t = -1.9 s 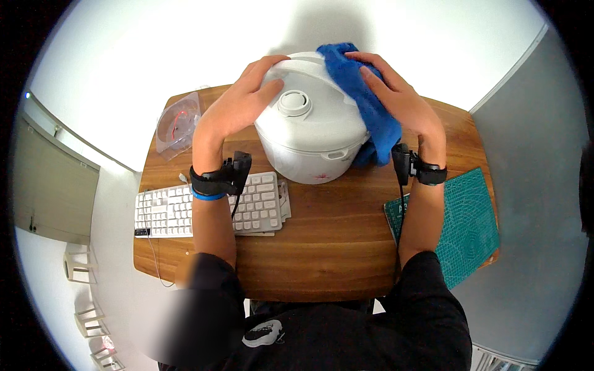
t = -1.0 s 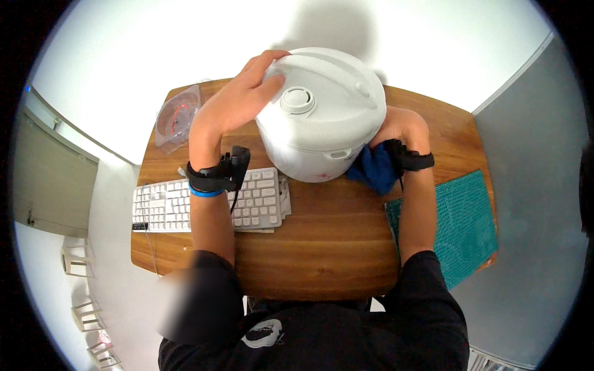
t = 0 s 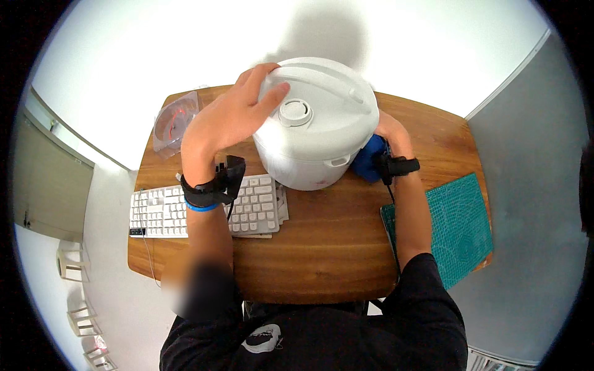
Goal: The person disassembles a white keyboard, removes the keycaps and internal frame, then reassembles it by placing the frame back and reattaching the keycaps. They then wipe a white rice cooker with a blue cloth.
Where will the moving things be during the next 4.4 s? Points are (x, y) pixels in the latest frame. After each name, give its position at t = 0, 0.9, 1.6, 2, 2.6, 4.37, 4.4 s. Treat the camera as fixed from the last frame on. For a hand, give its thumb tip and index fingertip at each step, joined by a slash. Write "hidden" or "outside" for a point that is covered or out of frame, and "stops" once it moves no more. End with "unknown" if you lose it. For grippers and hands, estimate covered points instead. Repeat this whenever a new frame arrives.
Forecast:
white rice cooker: (315, 124) (314, 116) (318, 116) (316, 113) (321, 110) (305, 108) (305, 109)
blue cloth: (369, 156) (376, 76) (380, 122) (369, 87) (366, 137) (362, 127) (363, 125)
left hand: (276, 87)/(268, 67) (327, 149)/(282, 66) (283, 138)/(315, 79) (292, 139)/(314, 91) (298, 140)/(321, 88) (288, 137)/(309, 102) (284, 141)/(307, 104)
right hand: (341, 115)/(344, 100) (397, 54)/(383, 50) (376, 74)/(363, 79) (390, 57)/(375, 41) (360, 95)/(361, 94) (352, 95)/(349, 92) (353, 93)/(351, 90)

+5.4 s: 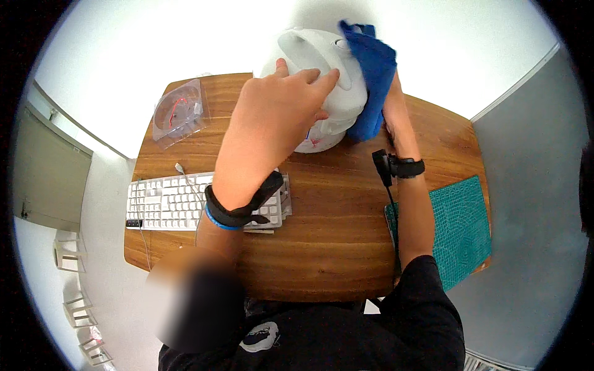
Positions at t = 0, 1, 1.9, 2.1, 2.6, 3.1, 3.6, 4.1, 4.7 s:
white rice cooker: (314, 93) (317, 93) (321, 94) (322, 91) (319, 88) (320, 87) (325, 86) (321, 93) (320, 93)
blue cloth: (373, 76) (343, 68) (381, 92) (362, 69) (354, 80) (376, 92) (365, 136) (351, 83) (363, 77)
left hand: (318, 112)/(333, 73) (313, 116)/(300, 86) (296, 116)/(306, 61) (315, 106)/(313, 72) (296, 95)/(305, 63) (294, 97)/(307, 55) (297, 98)/(306, 57) (307, 103)/(312, 75) (304, 104)/(294, 58)
right hand: (373, 67)/(366, 61) (334, 83)/(346, 46) (382, 65)/(381, 58) (365, 68)/(373, 46) (349, 94)/(359, 51) (368, 110)/(386, 60) (367, 128)/(365, 101) (370, 74)/(371, 46) (371, 76)/(375, 61)

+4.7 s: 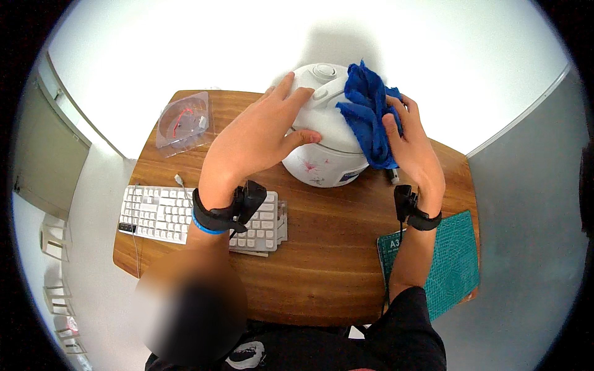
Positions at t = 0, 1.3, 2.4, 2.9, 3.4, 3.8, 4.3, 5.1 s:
white rice cooker: (329, 126) (322, 133) (334, 131) (337, 132) (341, 133) (350, 138) (349, 142) (357, 144)
blue cloth: (370, 113) (361, 132) (379, 127) (343, 139) (383, 118) (365, 126) (366, 127) (444, 154)
left hand: (313, 135)/(308, 88) (305, 153)/(315, 111) (322, 168)/(344, 139) (296, 127)/(323, 87) (329, 145)/(340, 115) (350, 215)/(346, 198) (321, 195)/(312, 187) (360, 183)/(389, 142)
right hand: (378, 113)/(383, 98) (354, 168)/(365, 114) (390, 130)/(391, 107) (340, 174)/(333, 154) (413, 132)/(406, 95) (376, 129)/(370, 112) (355, 146)/(357, 129) (479, 129)/(476, 136)

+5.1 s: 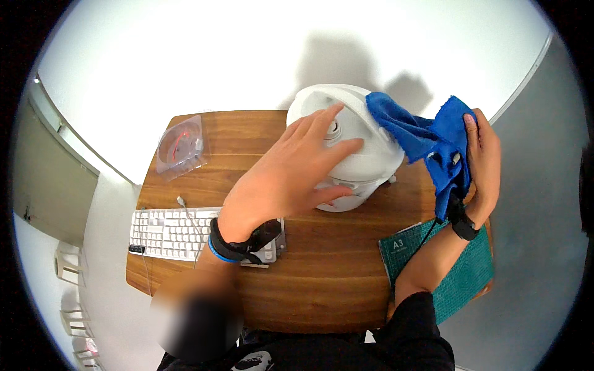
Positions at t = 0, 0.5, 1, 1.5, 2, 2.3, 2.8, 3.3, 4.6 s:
white rice cooker: (343, 148) (338, 151) (335, 161) (323, 164) (315, 159) (312, 159) (304, 164) (304, 164) (321, 170)
blue cloth: (434, 145) (432, 170) (407, 174) (393, 173) (400, 186) (402, 194) (421, 168) (317, 126) (343, 156)
left hand: (344, 188)/(367, 142) (338, 187)/(349, 144) (319, 112)/(311, 73) (225, 64)/(226, 46) (208, 64)/(207, 34) (215, 65)/(215, 38) (218, 65)/(218, 27) (236, 84)/(209, 31) (264, 88)/(250, 89)
right hand: (466, 113)/(466, 121) (457, 115)/(458, 124) (409, 124)/(412, 123) (385, 132)/(386, 125) (394, 155)/(393, 132) (395, 211)/(390, 175) (438, 170)/(440, 150) (350, 138)/(329, 110) (350, 173)/(342, 156)

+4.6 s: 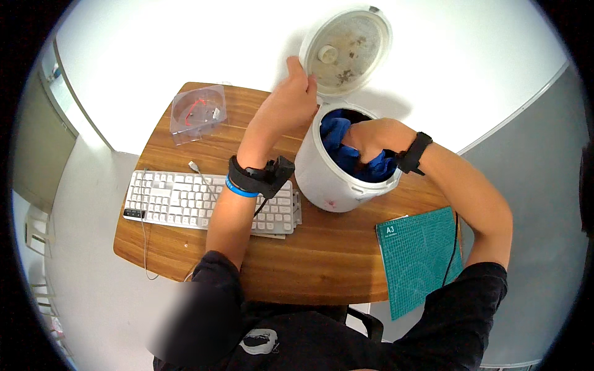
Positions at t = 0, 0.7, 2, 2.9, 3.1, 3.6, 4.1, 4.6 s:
blue cloth: (355, 150) (364, 156) (361, 164) (360, 156) (353, 174) (374, 187) (375, 174) (370, 80)
left hand: (314, 79)/(298, 75) (327, 142)/(323, 116) (335, 174)/(318, 122) (323, 184)/(329, 111) (319, 185)/(324, 111) (321, 188)/(325, 112) (311, 190)/(329, 113) (322, 95)/(306, 47)
right hand: (359, 166)/(352, 151) (367, 160)/(354, 145) (358, 177)/(358, 164) (363, 155)/(354, 142) (358, 182)/(347, 173) (384, 185)/(377, 171) (387, 172)/(379, 157) (398, 107)/(383, 67)

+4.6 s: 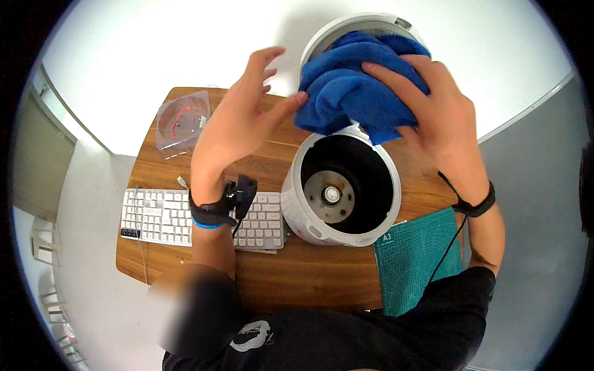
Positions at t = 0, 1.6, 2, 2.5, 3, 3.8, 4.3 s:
white rice cooker: (341, 185) (365, 195) (365, 195) (367, 201) stops
blue cloth: (360, 87) (369, 151) (370, 164) (383, 155) (366, 158) (357, 167) (359, 164)
left hand: (305, 106)/(285, 50) (317, 121)/(343, 77) (329, 124)/(355, 85) (341, 109)/(355, 72) (335, 98)/(344, 65) stops
right hand: (395, 117)/(375, 72) (404, 175)/(391, 140) (423, 180)/(399, 148) (438, 175)/(409, 130) (419, 167)/(386, 128) (394, 172)/(373, 138) (404, 173)/(372, 129)

